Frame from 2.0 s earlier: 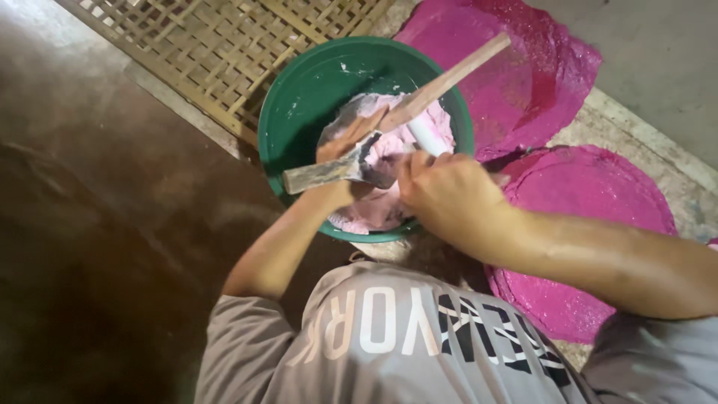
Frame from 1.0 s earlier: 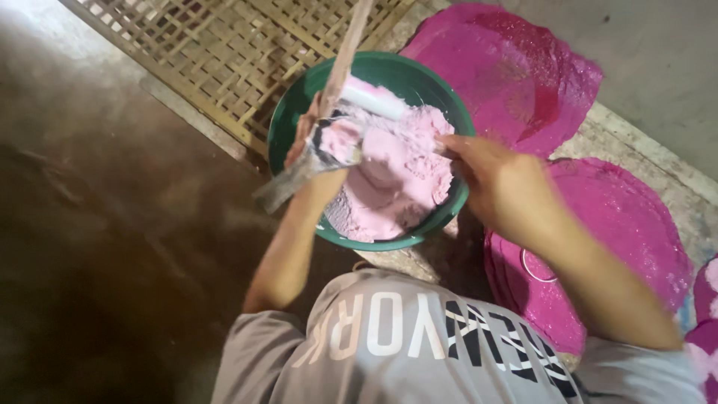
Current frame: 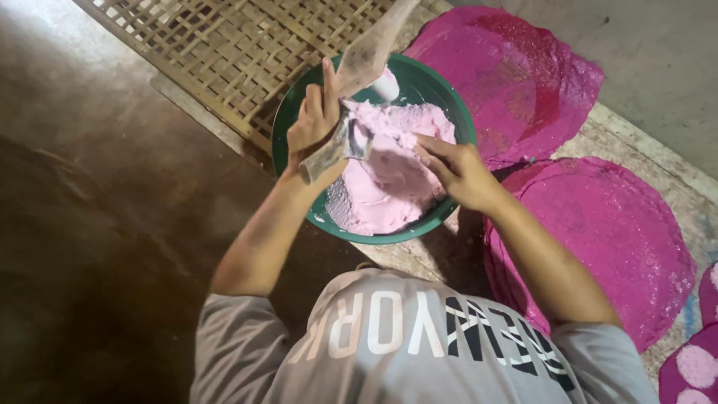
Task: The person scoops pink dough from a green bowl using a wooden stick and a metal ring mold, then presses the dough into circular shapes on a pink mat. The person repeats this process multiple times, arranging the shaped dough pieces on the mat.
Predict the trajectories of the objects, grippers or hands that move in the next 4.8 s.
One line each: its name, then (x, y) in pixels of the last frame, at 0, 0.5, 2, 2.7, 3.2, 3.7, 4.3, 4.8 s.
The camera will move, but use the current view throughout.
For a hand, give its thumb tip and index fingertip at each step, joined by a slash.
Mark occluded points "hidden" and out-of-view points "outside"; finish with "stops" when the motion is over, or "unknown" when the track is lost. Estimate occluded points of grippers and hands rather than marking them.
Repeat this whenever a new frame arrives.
wooden dough press with brass barrel: (350, 121) (405, 138) (614, 285) (579, 259) (566, 245) (577, 245) (582, 249) (660, 295)
flat wooden scooping stick: (390, 128) hidden (373, 190) stops
left hand: (348, 120)/(320, 64) (389, 183)/(400, 174) (561, 205)/(581, 194) (519, 181)/(529, 188) (521, 158)/(527, 171) (532, 156)/(541, 172) (508, 212)/(509, 223) (500, 269)/(529, 251)
right hand: (427, 160)/(417, 140) (467, 141)/(465, 97) (663, 324)/(599, 334) (613, 288)/(598, 332) (595, 278)/(572, 288) (611, 274)/(590, 302) (622, 285)/(587, 276) (667, 344)/(631, 312)

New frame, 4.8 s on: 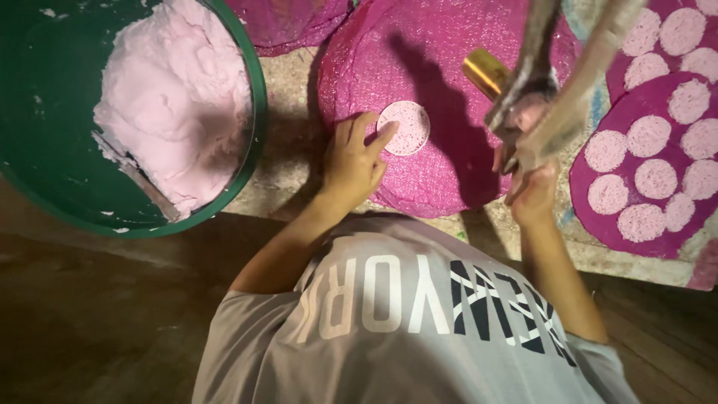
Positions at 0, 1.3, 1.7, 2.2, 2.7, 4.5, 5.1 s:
wooden dough press with brass barrel: (536, 112) (572, 147) (572, 151) (553, 137) (454, 93) (435, 52) (506, 45)
thin ring mold: (403, 128) (414, 104) (402, 74) (406, 104) stops
round pink mesh mat: (447, 101) (447, 101) (459, 97) (468, 96) stops
left hand: (379, 159)/(395, 126) (418, 143)/(390, 66) (364, 79)/(325, 19) (399, 135)/(406, 124) outside/(362, 25) unknown
right hand: (547, 176)/(517, 141) (574, 204)/(545, 164) (576, 210)/(540, 174) (566, 197)/(525, 164) (495, 106)/(497, 146) (473, 68)/(485, 88) (535, 79)/(509, 106)

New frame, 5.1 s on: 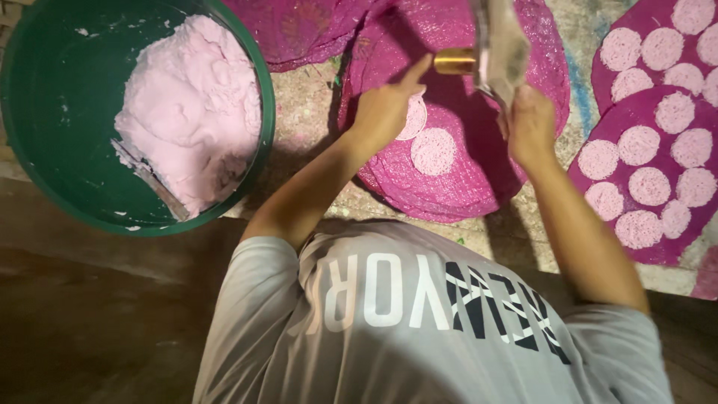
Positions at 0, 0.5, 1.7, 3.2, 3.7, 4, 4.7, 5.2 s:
wooden dough press with brass barrel: (496, 58) (579, 139) (576, 148) (534, 148) (480, 150) (301, 243) (190, 267) (228, 167)
thin ring mold: (405, 116) (400, 119) (398, 118) (427, 32) stops
left hand: (398, 98)/(419, 64) (388, 125)/(408, 104) (399, 148)/(385, 84) (519, 219)/(574, 186) (448, 228)/(488, 197) (297, 275)/(322, 238) (151, 249)/(174, 247) (229, 217)/(237, 207)
right hand: (524, 89)/(502, 116) (586, 181)/(540, 166) (579, 193)/(537, 174) (525, 180)/(491, 214) (471, 169)/(447, 180) (374, 267)/(404, 219) (302, 271)/(307, 243) (239, 147)/(207, 140)

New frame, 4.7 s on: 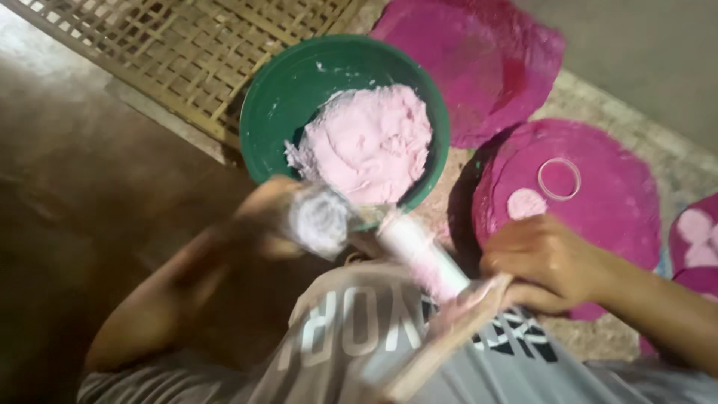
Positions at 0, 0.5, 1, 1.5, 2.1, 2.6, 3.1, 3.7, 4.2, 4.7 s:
wooden dough press with brass barrel: (376, 252) (398, 198) (399, 199) (397, 197) (335, 202) (297, 219) (254, 187) (231, 156) (229, 147) (256, 149)
flat wooden scooping stick: hidden hidden hidden hidden hidden hidden (346, 180) (321, 164) (303, 153) (380, 199)
left hand: (340, 227)/(346, 236) (379, 234)/(386, 230) (381, 232)/(388, 221) (382, 231)/(387, 221) (334, 187)/(318, 153) (287, 196)/(265, 171) (268, 171)/(245, 152) (257, 153)/(233, 142) (257, 142)/(229, 127) (281, 150)/(257, 128)
right hand: (494, 286)/(498, 269) (474, 184)/(476, 170) (488, 191)/(464, 205) (474, 198)/(460, 204) (510, 167)/(512, 149) (448, 167)/(439, 166) (374, 184)/(364, 168) (311, 191)/(310, 187) (332, 155)/(320, 145) (423, 199)/(398, 190)

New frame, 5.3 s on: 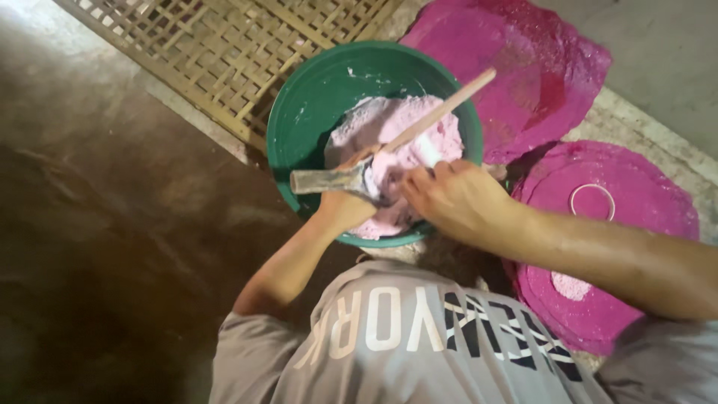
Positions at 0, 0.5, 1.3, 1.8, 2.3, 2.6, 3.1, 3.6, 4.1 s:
wooden dough press with brass barrel: (372, 171) (371, 164) (322, 132) (334, 114) (295, 78) (506, 221) (569, 328) (568, 349) (591, 297)
flat wooden scooping stick: (398, 180) (400, 171) (411, 146) (399, 146) (366, 177) (383, 195) stops
left hand: (393, 182)/(385, 148) (393, 191)/(382, 149) (357, 146)/(341, 113) (357, 125)/(339, 87) (332, 110)/(328, 101) (454, 261)/(465, 259) (524, 360)/(538, 359) (532, 366)/(555, 368) (548, 259)/(572, 225)
right hand: (428, 189)/(419, 175) (441, 184)/(441, 176) (460, 172)/(449, 152) (420, 172)/(407, 142) (403, 196)/(388, 159) (612, 207)/(572, 132) (620, 385)/(631, 386) (595, 365)/(603, 363) (593, 385)/(569, 332)

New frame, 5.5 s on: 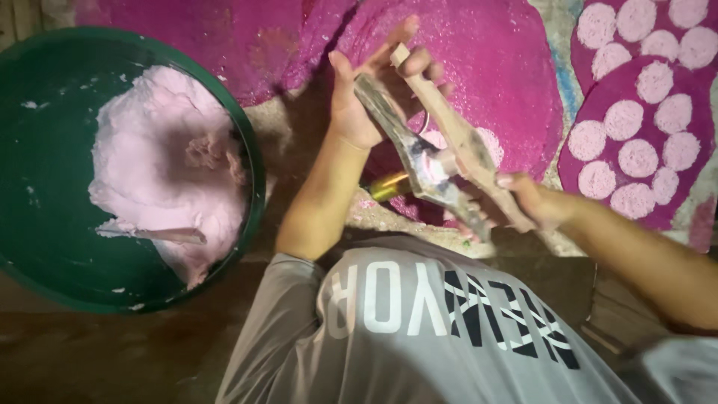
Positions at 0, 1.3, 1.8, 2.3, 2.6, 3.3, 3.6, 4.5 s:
wooden dough press with brass barrel: (443, 159) (420, 96) (427, 85) (471, 76) (549, 96) (582, 124) (541, 101) (439, 42)
thin ring mold: (408, 114) (408, 114) (408, 114) (408, 114) (403, 117) (408, 57) (412, 56) (409, 71)
left hand: (334, 56)/(407, 34) (315, 8)/(337, 30) outside/(348, 17) (391, 100)/(382, 45) (397, 151)/(402, 77) (404, 84)/(401, 11) (400, 62)/(406, 16) outside
right hand: (491, 171)/(461, 192) (453, 114)/(465, 147) (462, 98)/(475, 134) (524, 131)/(490, 139) (577, 152)/(525, 138) (602, 171)/(549, 150) (570, 146)/(519, 134) (480, 51)/(490, 81)

